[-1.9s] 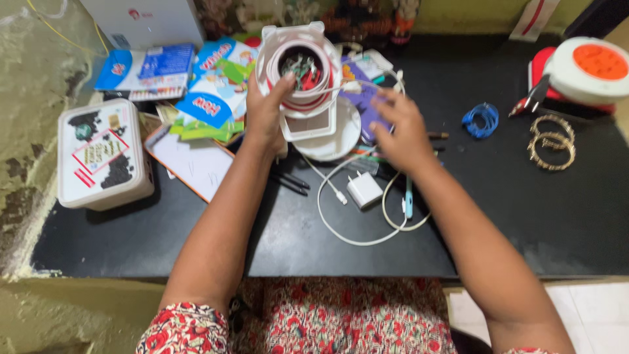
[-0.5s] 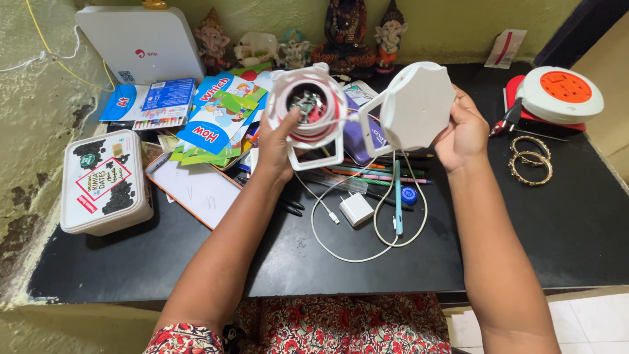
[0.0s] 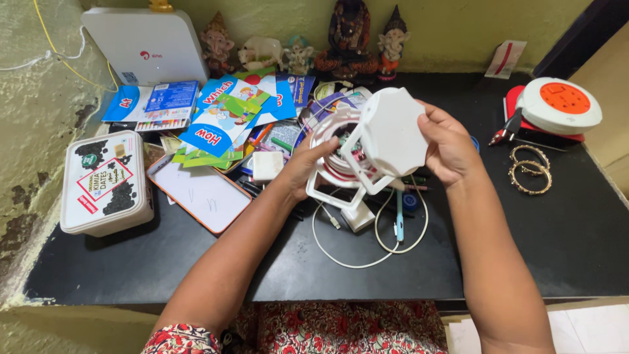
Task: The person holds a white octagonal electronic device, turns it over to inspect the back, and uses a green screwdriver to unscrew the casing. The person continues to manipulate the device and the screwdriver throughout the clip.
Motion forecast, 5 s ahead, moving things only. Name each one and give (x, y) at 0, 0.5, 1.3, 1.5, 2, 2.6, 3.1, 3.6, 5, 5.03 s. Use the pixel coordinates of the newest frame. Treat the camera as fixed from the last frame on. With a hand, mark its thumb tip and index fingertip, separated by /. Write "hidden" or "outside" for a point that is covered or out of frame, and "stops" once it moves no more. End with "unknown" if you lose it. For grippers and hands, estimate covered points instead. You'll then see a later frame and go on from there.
white extension cord reel body with coiled wire: (343, 152) (356, 174) (359, 176) (358, 177) (358, 176) (356, 173) (354, 174) stops
white octagonal reel cover with handle: (392, 134) (384, 141) (369, 151) (366, 152) (364, 153) (364, 155) (361, 157) (359, 158) (354, 158) (354, 157)
left hand: (336, 140)/(338, 126) (327, 132)/(352, 138) (324, 132)/(355, 144) (322, 132)/(355, 143) (319, 133)/(350, 142) (312, 131)/(345, 138) (312, 130)/(344, 138) (315, 132)/(344, 143) (327, 134)/(341, 139) (327, 135)/(341, 140)
right hand: (423, 116)/(411, 104) (412, 122)/(403, 111) (391, 131)/(385, 124) (387, 130)/(383, 123) (387, 129)/(386, 118) (390, 129)/(384, 120) (386, 133)/(380, 123) (381, 133)/(377, 124) (369, 144)/(372, 127) (369, 144)/(372, 126)

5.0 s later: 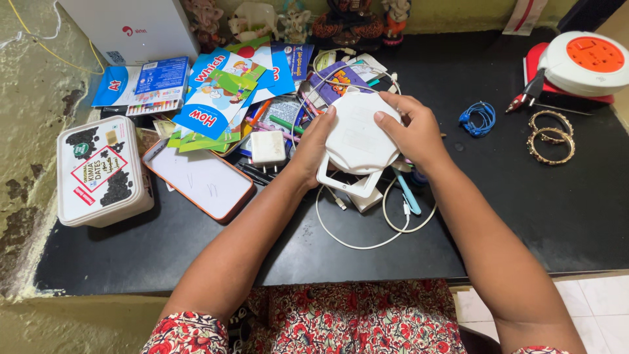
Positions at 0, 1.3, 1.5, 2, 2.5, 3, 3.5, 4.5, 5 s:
white extension cord reel body with coiled wire: (358, 148) (355, 138) (351, 137) (350, 143) (348, 141) (346, 142) (346, 143) (348, 139) (348, 125)
white octagonal reel cover with handle: (361, 133) (358, 126) (355, 126) (354, 130) (350, 127) (348, 128) (349, 129) (350, 128) (350, 116)
left hand: (331, 109)/(346, 114) (327, 109)/(338, 113) (324, 106)/(336, 112) (323, 111)/(344, 119) (323, 109)/(347, 118) (323, 110)/(348, 120) (322, 111)/(344, 119) (333, 116)/(341, 116) (304, 96)/(326, 94)
right hand: (377, 117)/(380, 98) (383, 111)/(387, 89) (387, 111)/(387, 92) (389, 107)/(387, 95) (399, 101)/(387, 94) (391, 111)/(388, 95) (388, 113)/(384, 98) (388, 113)/(384, 93) (368, 126)/(389, 83)

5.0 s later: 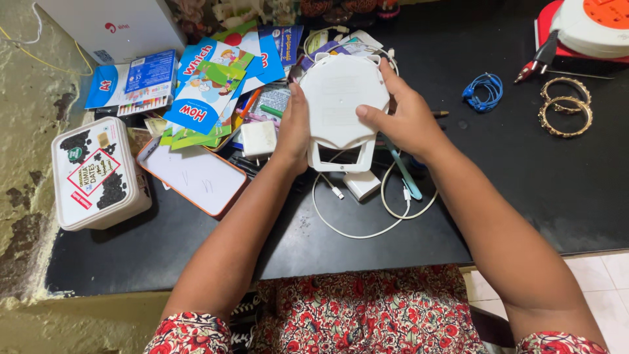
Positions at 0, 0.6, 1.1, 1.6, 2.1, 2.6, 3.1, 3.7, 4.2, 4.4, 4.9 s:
white extension cord reel body with coiled wire: (342, 112) (346, 102) (344, 85) (345, 85) (343, 90) (344, 94) (342, 97) (342, 98) (345, 97) stops
left hand: (293, 85)/(318, 81) (322, 98)/(314, 79) (327, 109)/(303, 71) (327, 109)/(302, 72) (323, 103)/(304, 72) (328, 102)/(307, 74) (316, 103)/(305, 80) (315, 102)/(306, 80) (321, 102)/(308, 80) (322, 103)/(308, 80) (325, 108)/(311, 80)
right hand: (362, 112)/(382, 64) (366, 108)/(393, 46) (368, 113)/(366, 76) (367, 115)/(367, 78) (368, 113)/(366, 83) (368, 110)/(366, 85) (363, 109)/(368, 76) (363, 109)/(368, 76) (370, 105)/(369, 69) (371, 105)/(371, 71) (371, 108)/(376, 80)

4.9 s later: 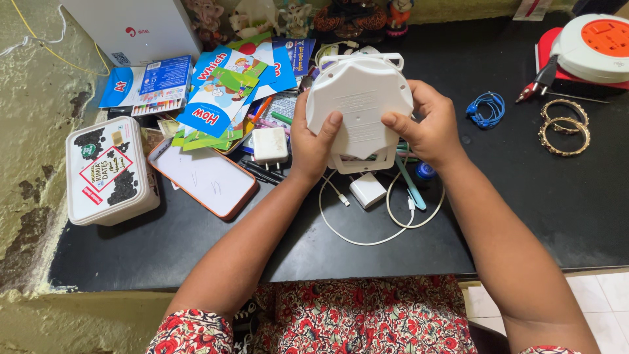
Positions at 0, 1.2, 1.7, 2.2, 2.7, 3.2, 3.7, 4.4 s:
left hand: (338, 116)/(325, 88) (338, 113)/(326, 93) (339, 113)/(328, 95) (336, 111)/(327, 95) (336, 111)/(327, 94) (340, 111)/(330, 97) (341, 113)/(329, 97) (317, 105)/(325, 94)
right hand: (383, 118)/(388, 92) (379, 123)/(380, 80) (380, 122)/(378, 80) (378, 122)/(379, 76) (378, 123)/(380, 79) (378, 124)/(377, 84) (378, 125)/(376, 85) (377, 122)/(389, 73)

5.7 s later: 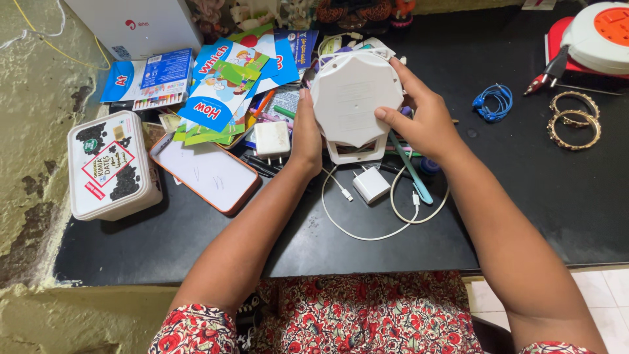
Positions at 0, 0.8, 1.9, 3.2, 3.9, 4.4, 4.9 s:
white extension cord reel body with coiled wire: (356, 106) (342, 105) (339, 105) (336, 107) stops
white octagonal reel cover with handle: (356, 99) (341, 95) (339, 97) (337, 98) stops
left hand: (303, 93)/(325, 87) (290, 95)/(317, 91) (290, 99)/(307, 94) (289, 100)/(308, 99) (291, 98)/(314, 100) (293, 98)/(313, 101) (291, 90)/(318, 99)
right hand: (378, 112)/(394, 59) (360, 161)/(366, 156) (361, 163)/(358, 157) (361, 160)/(358, 153) (364, 157)/(351, 148) (366, 155)/(349, 146) (367, 161)/(348, 151)

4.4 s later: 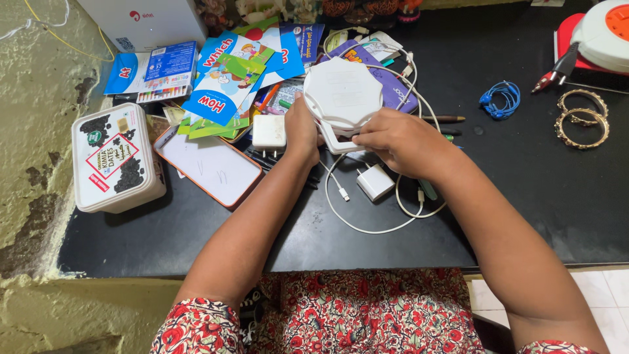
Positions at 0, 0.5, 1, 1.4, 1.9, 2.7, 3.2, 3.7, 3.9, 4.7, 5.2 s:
white extension cord reel body with coiled wire: (342, 104) (343, 107) (358, 105) (368, 104) (367, 102) (364, 102) (364, 99) (363, 97) (362, 97) (317, 89) (301, 92)
white octagonal reel cover with handle: (343, 94) (343, 98) (358, 97) (369, 97) (368, 97) (364, 101) (364, 101) (363, 103) (362, 103) (313, 81) (291, 88)
left hand: (298, 93)/(318, 97) (296, 85)/(323, 94) (330, 89)/(333, 78) (341, 97)/(341, 71) (337, 100)/(336, 68) (350, 102)/(338, 74) (354, 103)/(339, 70) (351, 105)/(339, 74) (348, 106)/(337, 73) (283, 75)/(292, 63) (251, 76)/(279, 71)
right hand: (371, 151)/(354, 142) (372, 157)/(353, 147) (398, 91)/(407, 63) (396, 92)/(389, 74) (393, 96)/(397, 64) (388, 103)/(399, 62) (390, 103)/(397, 62) (386, 108)/(398, 61) (382, 111)/(398, 62) (399, 89)/(408, 67) (340, 179)/(332, 162)

